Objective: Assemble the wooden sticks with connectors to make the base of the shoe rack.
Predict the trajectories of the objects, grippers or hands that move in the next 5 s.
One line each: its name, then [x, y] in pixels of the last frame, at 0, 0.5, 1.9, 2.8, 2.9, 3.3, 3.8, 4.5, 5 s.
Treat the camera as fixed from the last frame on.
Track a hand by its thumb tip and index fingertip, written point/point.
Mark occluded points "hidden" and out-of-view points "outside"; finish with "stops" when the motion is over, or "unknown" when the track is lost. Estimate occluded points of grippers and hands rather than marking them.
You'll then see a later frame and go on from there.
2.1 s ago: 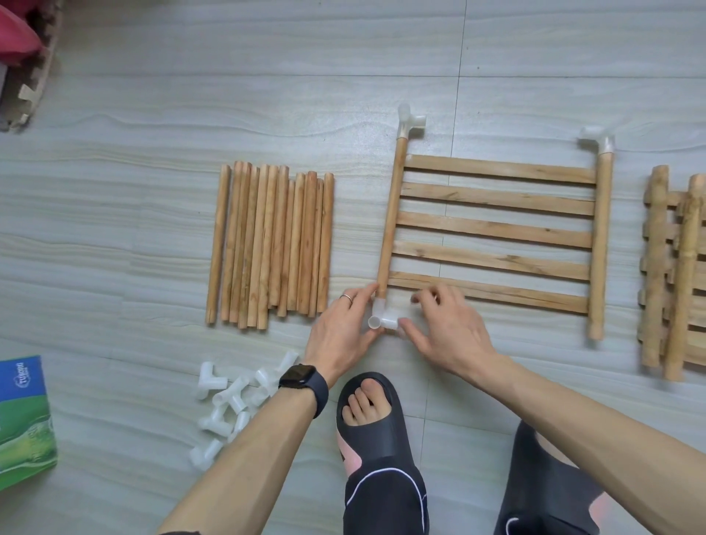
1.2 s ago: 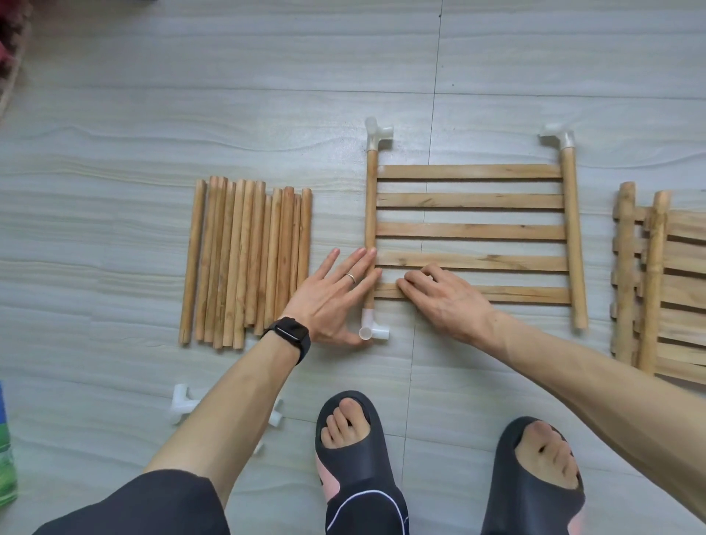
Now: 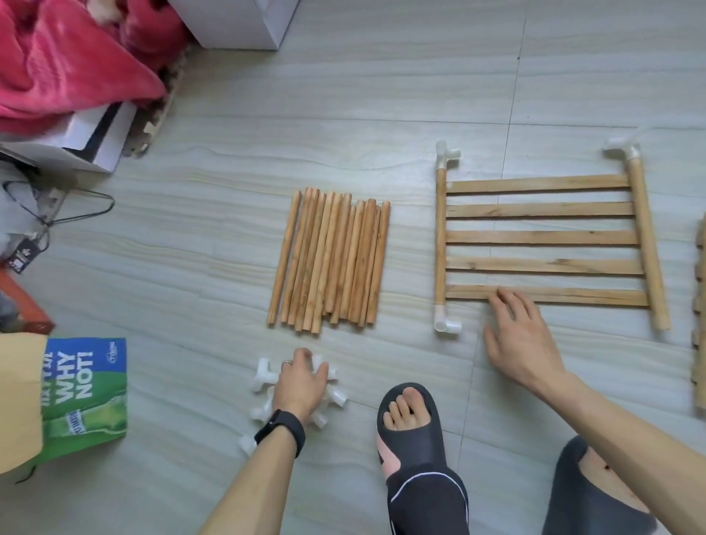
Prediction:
slatted wooden shelf panel: [543, 237] [543, 237] [527, 236] [523, 235] [523, 236] [533, 238] stops
white plastic corner connector: [443, 323] [443, 323] [443, 323] [443, 323] [443, 323] [443, 323] [443, 323] [443, 323] [431, 315]
white plastic corner connector: [318, 365] [396, 339] [654, 348] [644, 340] [643, 341] [651, 341] [645, 343] stops
round wooden stick: [284, 258] [284, 258] [284, 258] [284, 258] [284, 258] [284, 258] [291, 238] [396, 226] [561, 340]
left hand: [323, 360]/[310, 356] [398, 323]/[388, 325] [470, 288]/[521, 266] [463, 282]/[513, 273] [463, 283]/[514, 274] [466, 288]/[520, 272] [298, 288]/[281, 272] [337, 283]/[337, 269] [438, 306]/[425, 292]
right hand: [491, 330]/[497, 294] [479, 345]/[483, 323] [651, 350]/[658, 345] [658, 346]/[647, 341] [656, 345]/[646, 339] [669, 342]/[666, 329] [453, 314]/[443, 273] [455, 285]/[469, 276] [572, 327]/[556, 341]

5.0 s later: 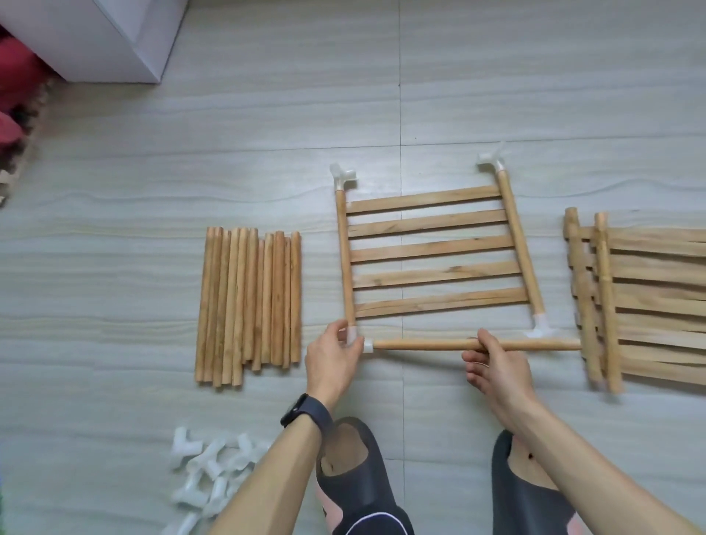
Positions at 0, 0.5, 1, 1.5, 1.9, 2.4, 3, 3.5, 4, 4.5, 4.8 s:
slatted wooden shelf panel: [432, 250] [432, 250] [432, 250] [432, 249] [425, 250] [425, 250] [427, 241] [426, 241] [430, 242] [417, 240] [421, 233]
white plastic corner connector: [356, 341] [358, 344] [359, 344] [355, 335] [352, 328] [352, 328] [352, 328] [352, 328] [352, 328] [344, 319] [353, 314]
white plastic corner connector: [541, 329] [541, 329] [541, 329] [541, 329] [537, 335] [536, 343] [551, 346] [555, 324] [538, 330] [534, 332] [544, 325]
white plastic corner connector: [493, 161] [493, 161] [493, 161] [493, 161] [493, 161] [493, 161] [493, 161] [493, 161] [493, 161] [500, 156] [504, 137]
white plastic corner connector: [342, 176] [342, 176] [342, 176] [342, 176] [342, 176] [342, 176] [342, 176] [342, 176] [342, 176] [348, 160] [350, 159]
round wooden stick: [474, 344] [472, 350] [463, 359] [448, 346] [449, 341] [449, 335] [458, 326] [458, 327] [450, 330] [435, 329] [439, 325]
left hand: [358, 332]/[346, 320] [354, 333]/[344, 322] [356, 335]/[347, 325] [373, 328]/[357, 304] [444, 351]/[419, 345] [443, 344]/[418, 340] [449, 335]/[424, 332] [451, 336]/[425, 333] [451, 341]/[425, 334] [440, 294]/[438, 285] [446, 282]/[447, 274]
right hand: [479, 331]/[468, 347] [471, 340]/[460, 350] [462, 350]/[457, 361] [442, 344]/[434, 363] [537, 326]/[534, 345] [528, 331]/[522, 337] [557, 333]/[544, 337] [560, 310]/[552, 317] [546, 319]/[535, 323] [534, 316]/[514, 323] [544, 303]/[516, 310]

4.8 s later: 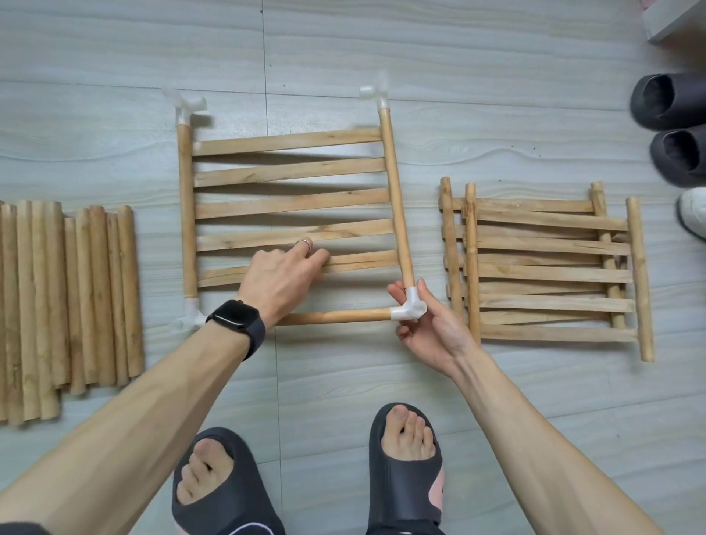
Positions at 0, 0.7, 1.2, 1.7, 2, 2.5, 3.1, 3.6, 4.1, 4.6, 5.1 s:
slatted wooden shelf panel: [293, 204] [301, 193] [273, 120] [269, 125] [274, 126] [274, 127] [269, 125] [276, 122] [284, 129] stops
white plastic corner connector: [191, 318] [237, 335] [295, 358] [291, 367] [288, 373] [283, 384] [264, 379] hidden hidden hidden [383, 359]
white plastic corner connector: [410, 308] [433, 303] [480, 223] [488, 304] [464, 312] [492, 259] [476, 252] [453, 263] [437, 256] [462, 210] outside
white plastic corner connector: [377, 93] [391, 55] outside outside outside outside outside outside outside outside outside
white plastic corner connector: [186, 106] [193, 106] [137, 134] [109, 141] [114, 133] [124, 148] [122, 131] [133, 119] [148, 106] [131, 123] [154, 211]
round wooden stick: [303, 318] [316, 314] [357, 293] [343, 328] [332, 329] [364, 311] [349, 305] [345, 304] [345, 295] [362, 279] [433, 228]
left hand: [318, 263]/[320, 254] [328, 265]/[325, 247] [403, 58]/[401, 138] [395, 98]/[390, 177] [401, 103]/[396, 172] [381, 75]/[413, 158] [368, 68]/[406, 151] [366, 78]/[399, 161] [384, 90]/[408, 165] [396, 92]/[417, 163] outside/[453, 13]
right hand: [415, 280]/[392, 287] [429, 266]/[407, 275] [441, 132]/[382, 185] [421, 167]/[381, 241] [421, 175]/[378, 263] [446, 140]/[386, 223] [437, 145]/[385, 220] [425, 161]/[378, 219] [411, 175]/[370, 199] [441, 156]/[416, 201] [499, 122]/[390, 199]

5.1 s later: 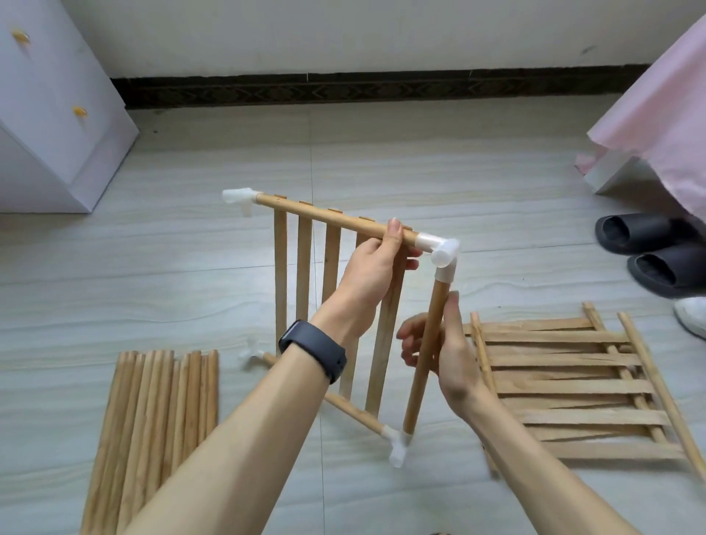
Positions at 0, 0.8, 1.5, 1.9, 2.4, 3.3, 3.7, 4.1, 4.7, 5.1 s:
slatted wooden shelf panel: [331, 292] [325, 343] [312, 362] [337, 339] [315, 337] [334, 341] [339, 341] [348, 332] stops
white plastic corner connector: [397, 445] hidden hidden hidden [235, 275] [376, 262] [393, 267] [406, 264] stops
white plastic corner connector: [441, 254] [447, 366] hidden hidden [263, 433] [255, 291] [268, 278] [284, 265] stops
white plastic corner connector: [242, 197] [353, 261] [358, 278] [408, 286] [365, 343] [283, 452] [273, 440] [266, 446] stops
white plastic corner connector: [253, 354] [234, 312] [230, 306] [291, 265] [366, 265] [429, 394] [431, 412] stops
round wooden stick: [426, 355] [373, 416] [333, 454] [320, 417] [240, 344] [315, 276] [331, 274] [343, 266] stops
round wooden stick: [105, 441] [105, 441] [105, 441] [105, 441] [105, 441] [105, 441] [105, 441] [105, 441] [107, 426] [105, 431]
left hand: [397, 219]/[417, 243] [309, 464]/[305, 413] [268, 476]/[263, 423] [240, 395]/[251, 351] [244, 374]/[241, 354] [263, 367]/[254, 356] [268, 432]/[257, 427] [263, 441]/[249, 430] [90, 481]/[81, 470] [86, 488]/[81, 485]
right hand: [454, 290]/[398, 337] [406, 401]/[407, 421] [398, 435]/[390, 402] [382, 436]/[391, 405] [347, 387]/[351, 376] [347, 395]/[357, 385] [341, 397]/[351, 386] [345, 390]/[354, 377] [323, 419]/[305, 384] [313, 425]/[308, 389]

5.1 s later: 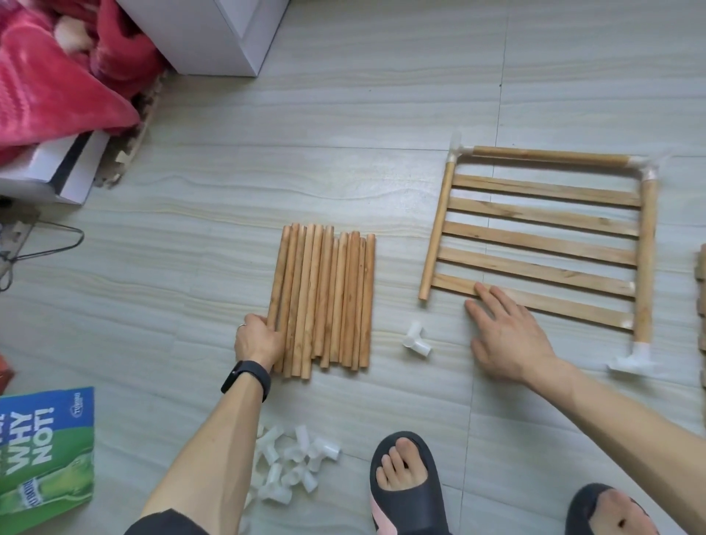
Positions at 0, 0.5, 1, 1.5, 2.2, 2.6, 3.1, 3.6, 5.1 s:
white plastic corner connector: [416, 341] [433, 336] [451, 330] [462, 324] [454, 320] [394, 309] [396, 309] [415, 315] [403, 316]
round wooden stick: [277, 287] [516, 337] [598, 372] [595, 371] [603, 363] [510, 354] [499, 342] [519, 361] [511, 342]
left hand: [267, 327]/[263, 324] [439, 346]/[436, 320] [456, 343]/[448, 302] [463, 319]/[456, 311] [451, 306]/[438, 292] [414, 315]/[409, 312] [416, 311]/[414, 310] [434, 317]/[432, 312] [421, 321]/[421, 317]
right hand: [473, 335]/[469, 298] [513, 322]/[503, 336] [609, 361]/[596, 368] [610, 361]/[594, 367] [598, 346]/[579, 354] [522, 345]/[508, 356] [652, 397]/[667, 397] [651, 360]/[630, 365] [651, 356]/[627, 368]

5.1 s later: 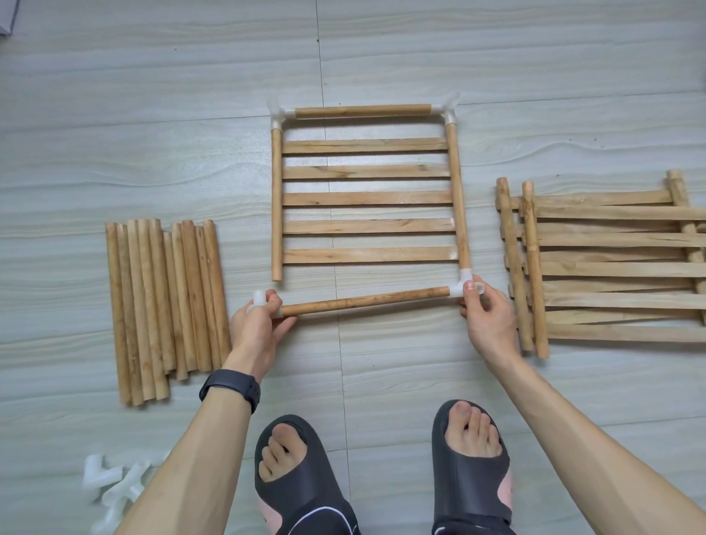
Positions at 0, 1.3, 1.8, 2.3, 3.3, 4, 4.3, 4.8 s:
slatted wooden shelf panel: [368, 199] [371, 196] [377, 195] [385, 208] [365, 214] [353, 212] [353, 213] [350, 222]
white plastic corner connector: [446, 111] [435, 106] [430, 104] [443, 121] [425, 118] [433, 122] [435, 123] [448, 147]
white plastic corner connector: [279, 115] [273, 120] [277, 123] [291, 128] [266, 138] [264, 127] [264, 128] [279, 128]
white plastic corner connector: [261, 301] [296, 303] [311, 304] [306, 309] [288, 312] [263, 304] [251, 301] [231, 295]
white plastic corner connector: [466, 286] hidden [472, 268] [471, 292] [463, 291] [452, 308] [447, 315] [440, 327]
round wooden stick: [363, 111] [355, 111] [357, 110] [370, 123] [348, 125] [350, 123] [350, 124] [363, 137]
round wooden stick: [364, 300] [381, 294] [404, 290] [402, 306] [384, 307] [355, 308] [357, 308] [327, 316]
left hand: [279, 302]/[278, 298] [291, 289]/[307, 287] [301, 290]/[315, 286] [298, 291]/[310, 286] [278, 290]/[285, 295] [261, 299]/[279, 255] [264, 297]/[281, 255] [378, 321]/[397, 278]
right hand: [470, 283]/[458, 297] [423, 286]/[440, 253] [319, 260]/[320, 250] [305, 315]/[319, 265] [313, 341]/[306, 269] [444, 306]/[433, 267] [444, 306]/[435, 272] [458, 271]/[458, 280]

